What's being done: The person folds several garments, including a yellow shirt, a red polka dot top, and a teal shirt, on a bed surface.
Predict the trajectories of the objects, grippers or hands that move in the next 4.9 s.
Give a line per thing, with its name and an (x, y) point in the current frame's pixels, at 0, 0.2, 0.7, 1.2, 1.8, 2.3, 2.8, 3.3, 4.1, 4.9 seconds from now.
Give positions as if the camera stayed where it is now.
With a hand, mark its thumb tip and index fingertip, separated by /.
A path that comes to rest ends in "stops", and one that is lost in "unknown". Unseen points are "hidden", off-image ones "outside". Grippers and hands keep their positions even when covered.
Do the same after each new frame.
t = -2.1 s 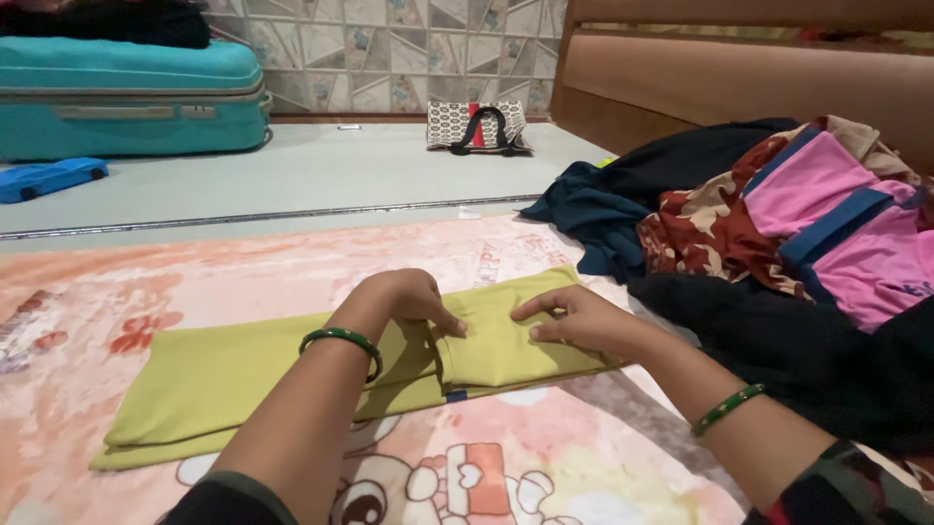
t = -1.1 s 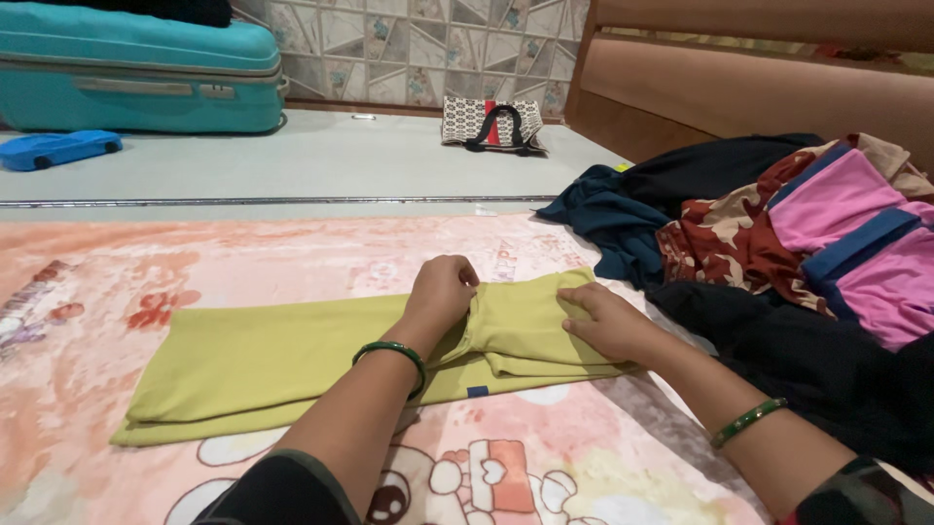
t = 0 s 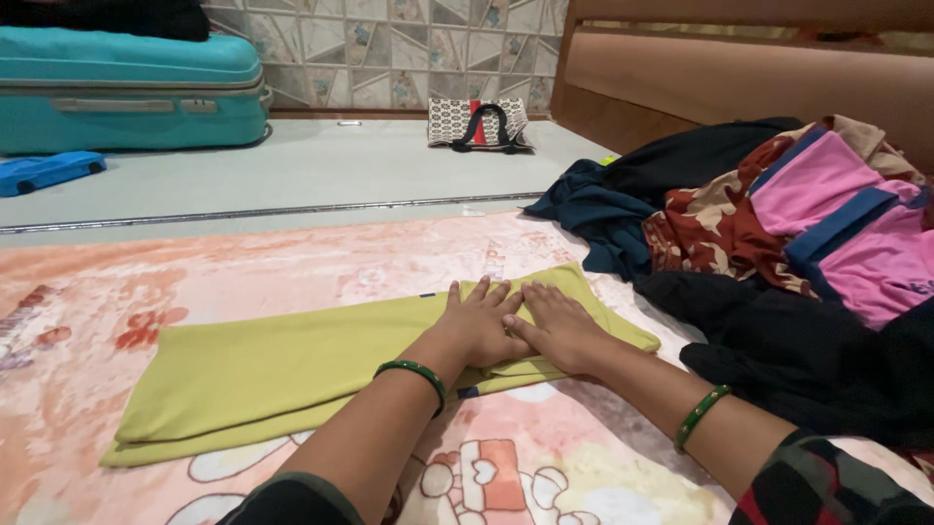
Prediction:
yellow t-shirt: (382, 357) (382, 357) (382, 357) (382, 357) (398, 352) (400, 350) (488, 315) (513, 320) (516, 315) (521, 324)
left hand: (535, 347)/(521, 287) (536, 352)/(520, 290) (474, 324)/(451, 284) (209, 356)/(174, 317) (204, 358)/(156, 368) (178, 329)/(178, 336) (516, 240)/(515, 228) (454, 330)/(438, 299) (447, 388)/(465, 337) (450, 326)/(446, 294)
right hand: (509, 322)/(527, 285) (517, 318)/(530, 272) (505, 320)/(510, 285) (499, 327)/(507, 292) (478, 363)/(466, 319) (476, 355)/(467, 318) (566, 251)/(532, 272) (556, 283)/(554, 288) (569, 284)/(558, 251) (502, 341)/(490, 301)

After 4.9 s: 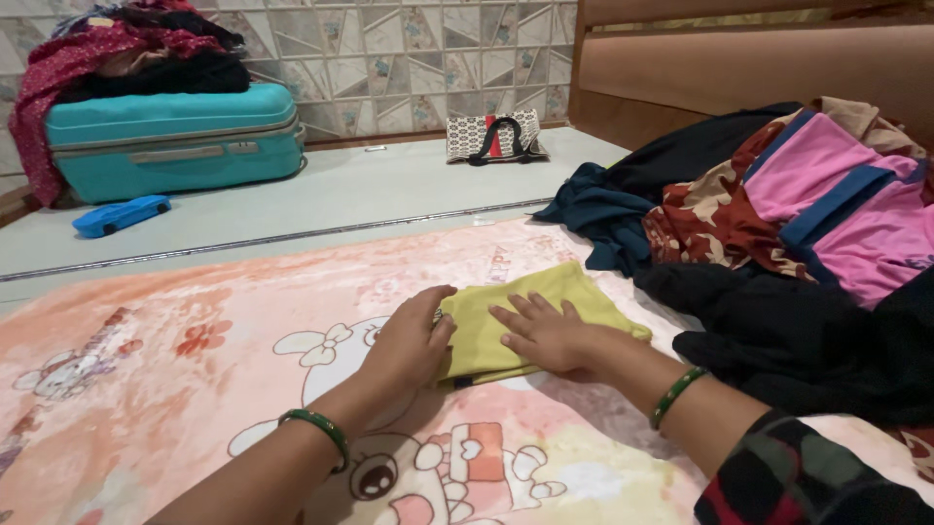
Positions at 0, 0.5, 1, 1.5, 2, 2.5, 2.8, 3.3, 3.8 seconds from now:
yellow t-shirt: (518, 318) (509, 326) (521, 326) (502, 331) (502, 331) (502, 331) (498, 331) (537, 318) (550, 294)
left hand: (450, 321)/(448, 294) (457, 313)/(434, 309) (487, 322)/(466, 293) (489, 324)/(461, 291) (489, 324)/(461, 291) (483, 320)/(456, 286) (427, 328)/(404, 333) (433, 326)/(442, 342) (423, 312)/(442, 326)
right hand: (505, 337)/(495, 301) (505, 348)/(494, 313) (548, 321)/(564, 295) (497, 321)/(490, 292) (526, 302)/(537, 267) (513, 318)/(521, 285) (517, 319)/(525, 286) (463, 405)/(453, 314) (501, 286)/(486, 287)

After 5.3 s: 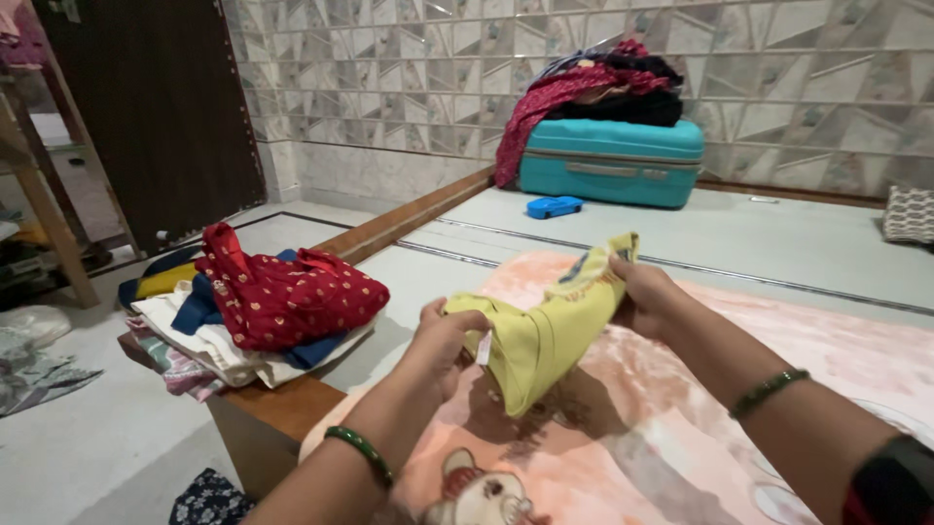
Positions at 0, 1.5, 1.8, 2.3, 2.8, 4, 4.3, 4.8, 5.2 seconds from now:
yellow t-shirt: (547, 328) (428, 264) (428, 264) (428, 264) (418, 266) (396, 276) stops
red polka dot top: (289, 296) (338, 287) (341, 242) (534, 258) (546, 294) (510, 270) (509, 269) (513, 257) (511, 257)
left hand: (486, 319)/(449, 297) (364, 314)/(337, 261) (355, 275)/(351, 215) (480, 222)/(473, 205) (466, 282)/(474, 274) (471, 245)/(480, 253) (485, 260)/(478, 270) (485, 252)/(479, 239) (496, 279)/(490, 256)
right hand: (613, 253)/(592, 268) (375, 273)/(379, 279) (387, 213)/(379, 214) (565, 232)/(538, 232) (582, 264)/(573, 269) (529, 249)/(540, 242) (523, 260)/(535, 239) (500, 276)/(534, 240) (506, 291)/(530, 256)

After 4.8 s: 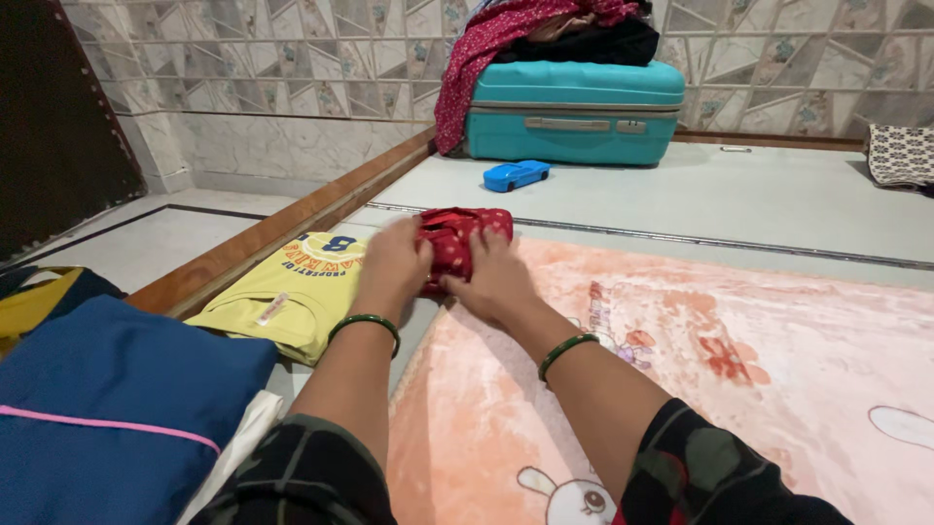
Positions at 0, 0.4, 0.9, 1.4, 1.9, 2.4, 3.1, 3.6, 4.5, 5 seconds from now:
left hand: (421, 246)/(408, 227) (438, 279)/(426, 247) (435, 276)/(423, 242) (729, 350)/(738, 296) outside outside (789, 470)/(771, 402) (775, 475)/(736, 453) (691, 449)/(680, 437) (715, 448)/(675, 429)
right hand: (446, 278)/(486, 223) (457, 298)/(481, 244) (588, 399)/(578, 335) (760, 440)/(723, 385) outside unknown

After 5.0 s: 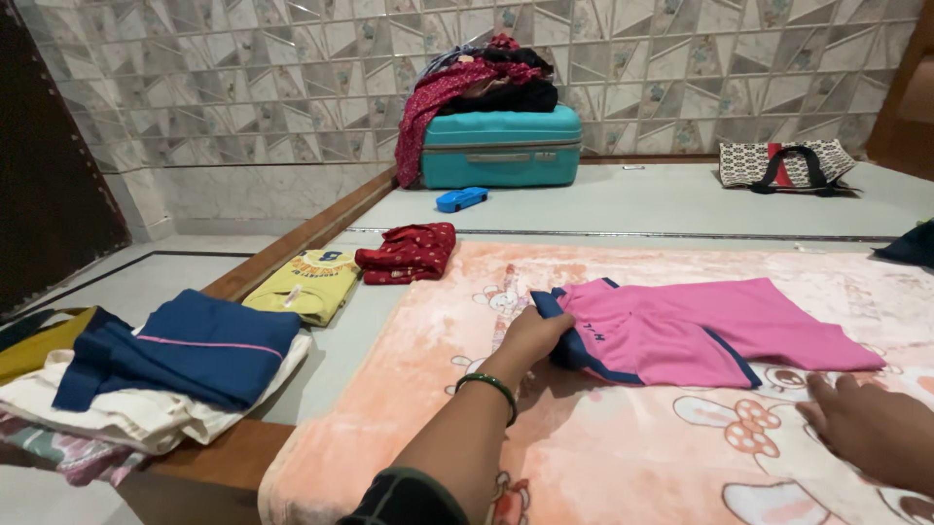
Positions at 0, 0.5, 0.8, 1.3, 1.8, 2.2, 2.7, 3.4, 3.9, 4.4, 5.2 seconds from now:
pink shirt with navy trim: (686, 332) (679, 328) (678, 324) (688, 319) (681, 323) (558, 313) stops
blue garment with pink stripe: (190, 350) (190, 350) (190, 350) (190, 350) (190, 350) (172, 358) (189, 345) (180, 339) (175, 300) (134, 276) (151, 377)
folded white cloth: (139, 416) (139, 416) (139, 416) (139, 416) (139, 416) (139, 416) (127, 407) (240, 386) (183, 366) (281, 263) (409, 305)
left hand: (568, 317)/(555, 319) (552, 320)/(539, 308) (557, 325)/(527, 287) (619, 384)/(601, 339) (548, 344)/(531, 304) (300, 357)/(282, 339) (268, 366)/(249, 354) (240, 336)/(236, 325) (141, 273)/(158, 259) (70, 199)/(92, 181) (211, 406)/(207, 379)
right hand: (807, 417)/(818, 378) (797, 418)/(812, 396) (799, 414)/(808, 389) (795, 411)/(750, 379) (761, 444)/(733, 386) (539, 380)/(537, 375) (289, 347)/(299, 351) (273, 325)/(275, 324) (216, 309)/(201, 320) (320, 215)/(304, 225) (450, 266)/(435, 277)

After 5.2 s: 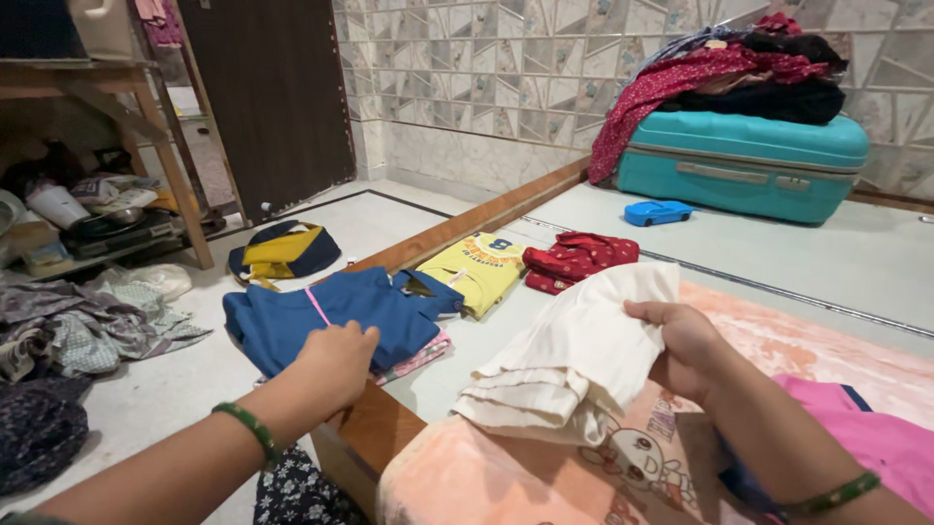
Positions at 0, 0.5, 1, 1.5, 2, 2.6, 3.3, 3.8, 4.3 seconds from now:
red polka dot top: (581, 258) (581, 258) (581, 258) (587, 253) (579, 235) (562, 210) (597, 254) (601, 247) (597, 243)
blue garment with pink stripe: (333, 314) (361, 324) stops
folded white cloth: (569, 357) (622, 380) (701, 336) (688, 333) (641, 254) (608, 267) (607, 284) stops
left hand: (360, 371)/(363, 344) (564, 316)/(556, 296) (605, 297)/(604, 249) (597, 286)/(599, 259) (567, 229)/(568, 230) (551, 195)/(550, 186) (553, 236)/(537, 243) (574, 260)/(558, 266) (562, 259)/(538, 241)
right hand: (629, 307)/(607, 312) (669, 327)/(651, 335) (739, 345)/(729, 343) (748, 357)/(739, 351) (709, 232)/(697, 241) (655, 280)/(671, 265) (629, 284)/(659, 276) (631, 289)/(647, 270) (619, 286)/(639, 266)

